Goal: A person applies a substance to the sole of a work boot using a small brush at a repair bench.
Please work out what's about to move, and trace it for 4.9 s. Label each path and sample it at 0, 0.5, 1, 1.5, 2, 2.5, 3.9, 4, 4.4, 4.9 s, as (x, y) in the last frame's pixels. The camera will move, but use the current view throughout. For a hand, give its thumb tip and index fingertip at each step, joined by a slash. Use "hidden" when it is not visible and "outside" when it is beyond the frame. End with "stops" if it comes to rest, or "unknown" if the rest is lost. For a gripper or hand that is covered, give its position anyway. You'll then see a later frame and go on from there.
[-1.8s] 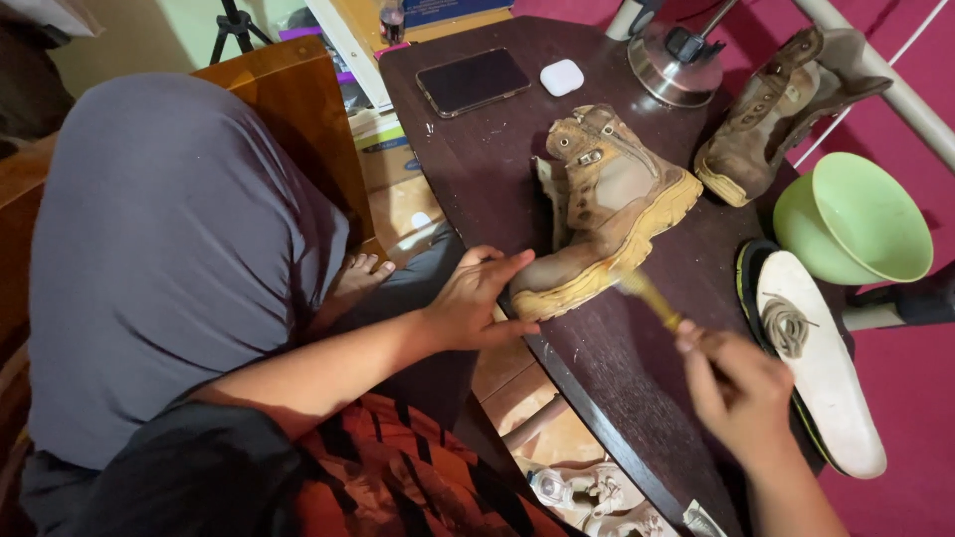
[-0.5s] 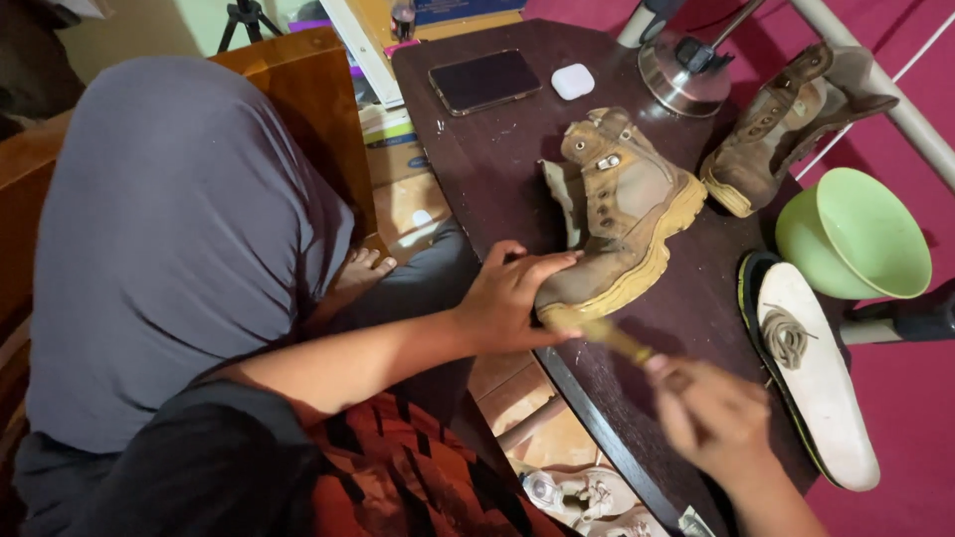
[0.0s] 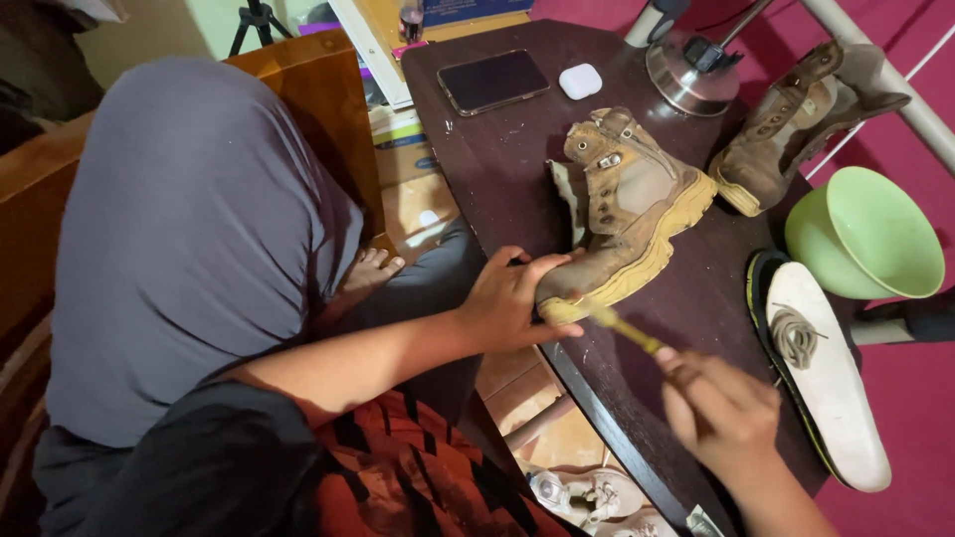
yellow toothbrush: (630, 331) (606, 340) (614, 334) (669, 288) (679, 276) (684, 273) (674, 282) (671, 282) (689, 274) (681, 283)
left hand: (576, 334)/(561, 257) (572, 324)/(562, 256) (571, 327)/(560, 258) (570, 332)/(553, 256) (569, 332)/(555, 257) (569, 329)/(554, 252) (562, 329)/(545, 251) stops
right hand: (663, 372)/(663, 371) (641, 377)/(642, 374) (652, 375)/(654, 374) (693, 343)/(693, 348) (698, 332)/(698, 337) (702, 323)/(702, 325) (695, 331)/(692, 325) (698, 327)/(695, 324) (704, 325)/(699, 325) (700, 331)/(695, 339)

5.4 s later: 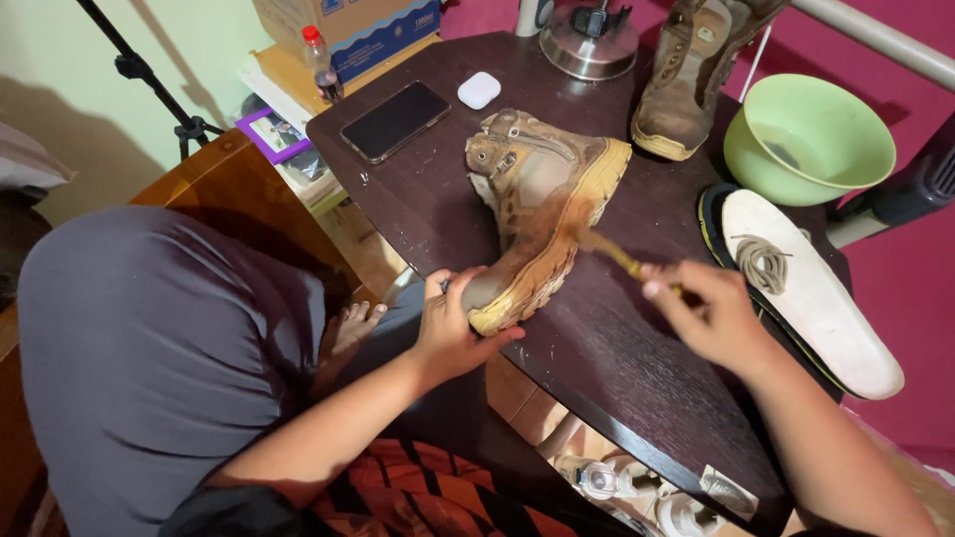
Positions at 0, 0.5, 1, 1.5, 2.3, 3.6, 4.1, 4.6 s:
tan work boot with yellow sole: (543, 215) (542, 213) (542, 216) (543, 215) (544, 215) (547, 211) (472, 222) (458, 225)
yellow toothbrush: (618, 255) (604, 253) (601, 258) (611, 247) (607, 260) (603, 268) (640, 239) (622, 260)
left hand: (520, 333)/(477, 271) (519, 332)/(477, 270) (519, 333)/(477, 271) (517, 335)/(476, 271) (517, 335)/(477, 271) (505, 326)/(470, 261) (344, 245)/(372, 217) (323, 219)/(372, 227)
right hand: (646, 292)/(649, 293) (632, 289)/(639, 301) (624, 296)/(635, 310) (632, 289)/(637, 298) (633, 291)/(639, 301) (636, 294)/(637, 294) (670, 266)/(669, 250) (653, 277)/(647, 262)

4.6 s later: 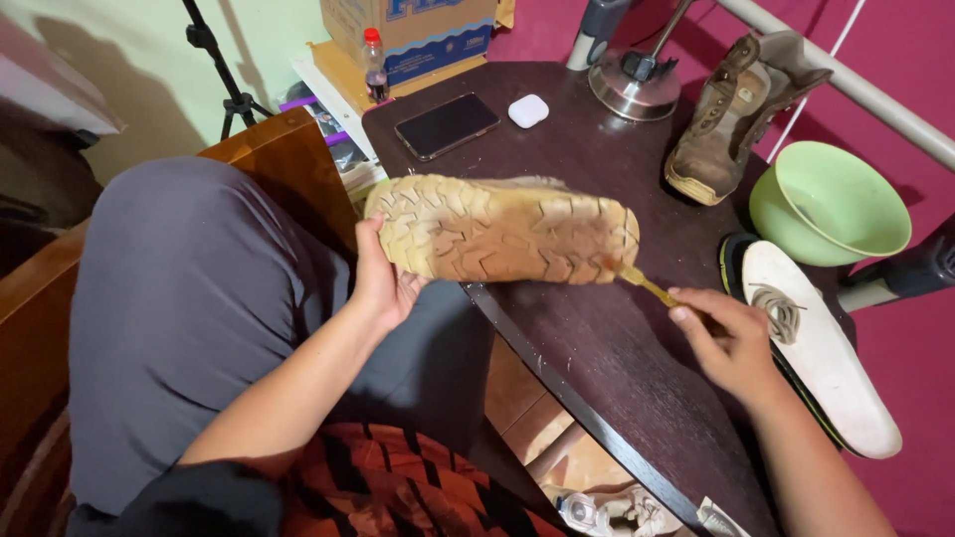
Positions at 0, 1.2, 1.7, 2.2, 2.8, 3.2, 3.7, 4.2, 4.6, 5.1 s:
tan work boot with yellow sole: (501, 230) (536, 215) (519, 208) (527, 208) (524, 214) stops
yellow toothbrush: (651, 286) (647, 282) (655, 288) (627, 296) (644, 286) (615, 302) (611, 304) (613, 304) (631, 281) (621, 287)
left hand: (380, 203)/(419, 219) (499, 270)/(486, 186) (446, 187)/(391, 127) (446, 158)/(441, 142) (437, 162)/(438, 145) stops
right hand: (679, 306)/(675, 291) (678, 296)/(665, 285) (691, 301)/(683, 293) (677, 307)/(666, 303) (674, 307)/(666, 303) (669, 313)/(658, 307) (667, 312)/(656, 307) (666, 314)/(657, 310) (669, 305)/(660, 293) (661, 307)/(653, 297)

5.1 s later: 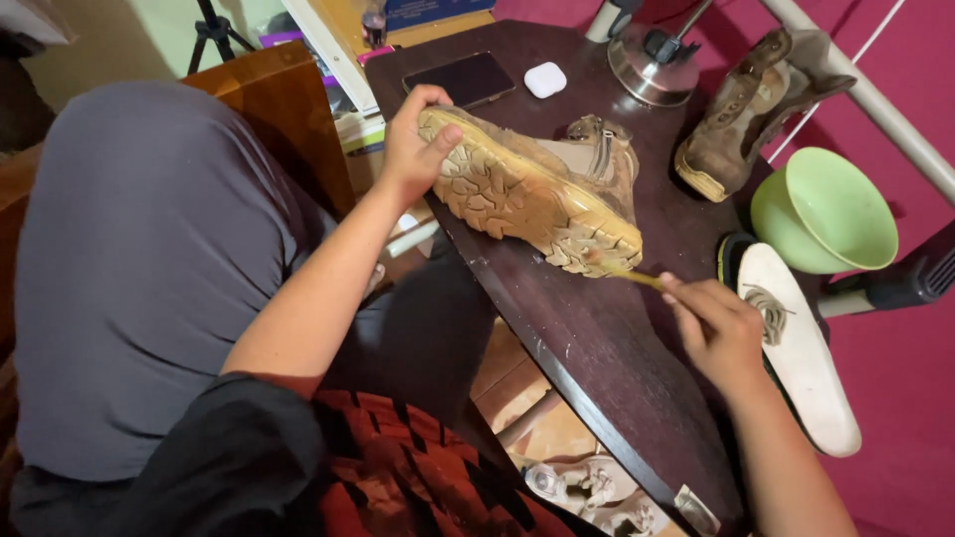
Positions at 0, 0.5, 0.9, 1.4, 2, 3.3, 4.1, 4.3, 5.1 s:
yellow toothbrush: (630, 274) (659, 267) (626, 278) (640, 269) (611, 287) (633, 286) (623, 279) (635, 275) (612, 287)
right hand: (668, 298)/(661, 288) (693, 290)/(692, 280) (665, 304)/(656, 296) (672, 298)/(666, 291) (664, 305)/(652, 295) (684, 298)/(671, 289) (672, 293)/(663, 278) (672, 296)/(662, 281) (663, 300)/(650, 284)

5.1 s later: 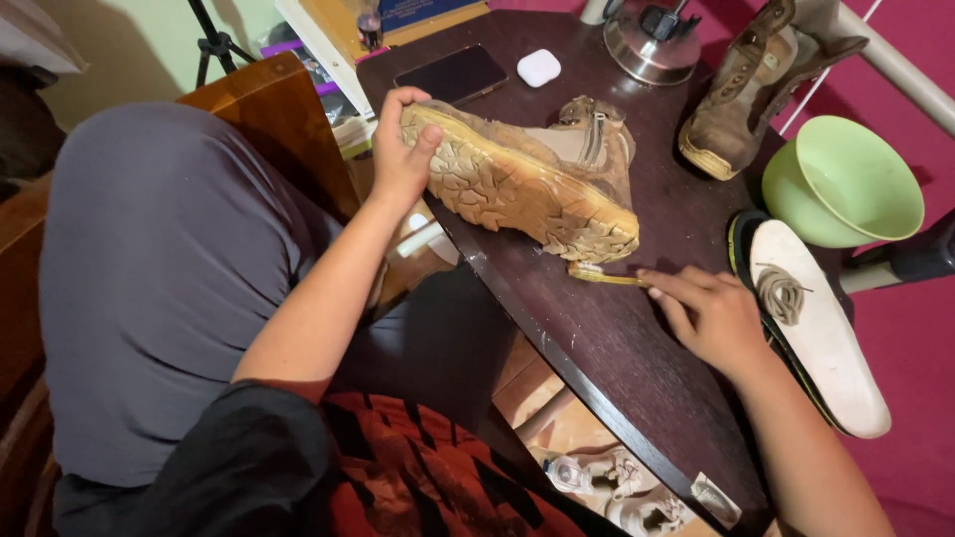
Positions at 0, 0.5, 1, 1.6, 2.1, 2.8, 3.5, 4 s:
tan work boot with yellow sole: (531, 176) (531, 180) (534, 179) (536, 176) (532, 175) (532, 179) (538, 180) (577, 203)
yellow toothbrush: (612, 279) (654, 251) (796, 208) (884, 167) (940, 152) (621, 271) (656, 248) (654, 273)
left hand: (435, 131)/(428, 100) (434, 129)/(433, 102) (438, 127)/(433, 100) (441, 122)/(436, 99) (440, 120)/(434, 99) (438, 128)/(432, 104) (445, 135)/(442, 99) (479, 118)/(457, 82)
right hand: (665, 290)/(650, 274) (687, 275)/(677, 256) (854, 252)/(850, 232) (931, 175)/(930, 182) outside (677, 281)/(668, 271) (695, 265)/(696, 270) (692, 276)/(689, 269)

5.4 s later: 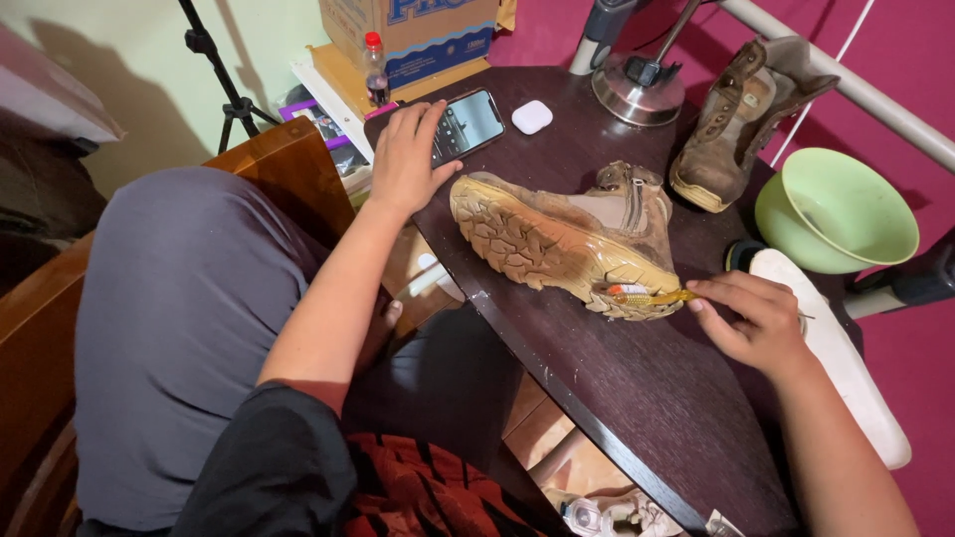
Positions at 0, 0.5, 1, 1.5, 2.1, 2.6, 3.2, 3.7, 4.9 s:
tan work boot with yellow sole: (570, 240) (570, 240) (565, 235) (565, 220) (560, 215) (555, 215) stops
yellow toothbrush: (657, 297) (662, 291) (695, 293) (664, 294) (660, 268) (667, 268) (649, 275) (630, 280) (635, 270)
left hand: (460, 164)/(442, 103) (457, 148)/(412, 100) (504, 232)/(481, 160) (499, 228)/(473, 174) (494, 226)/(469, 174) (497, 234)/(452, 150) (498, 234)/(464, 167) (490, 209)/(457, 156) (486, 208)/(462, 159)
right hand: (693, 299)/(691, 291) (703, 296)/(701, 289) (742, 295)/(743, 299) (720, 301)/(714, 299) (695, 287)/(695, 289) (702, 287)/(703, 289) (688, 293)/(686, 290) (674, 295)/(670, 293) (670, 292)/(661, 280)

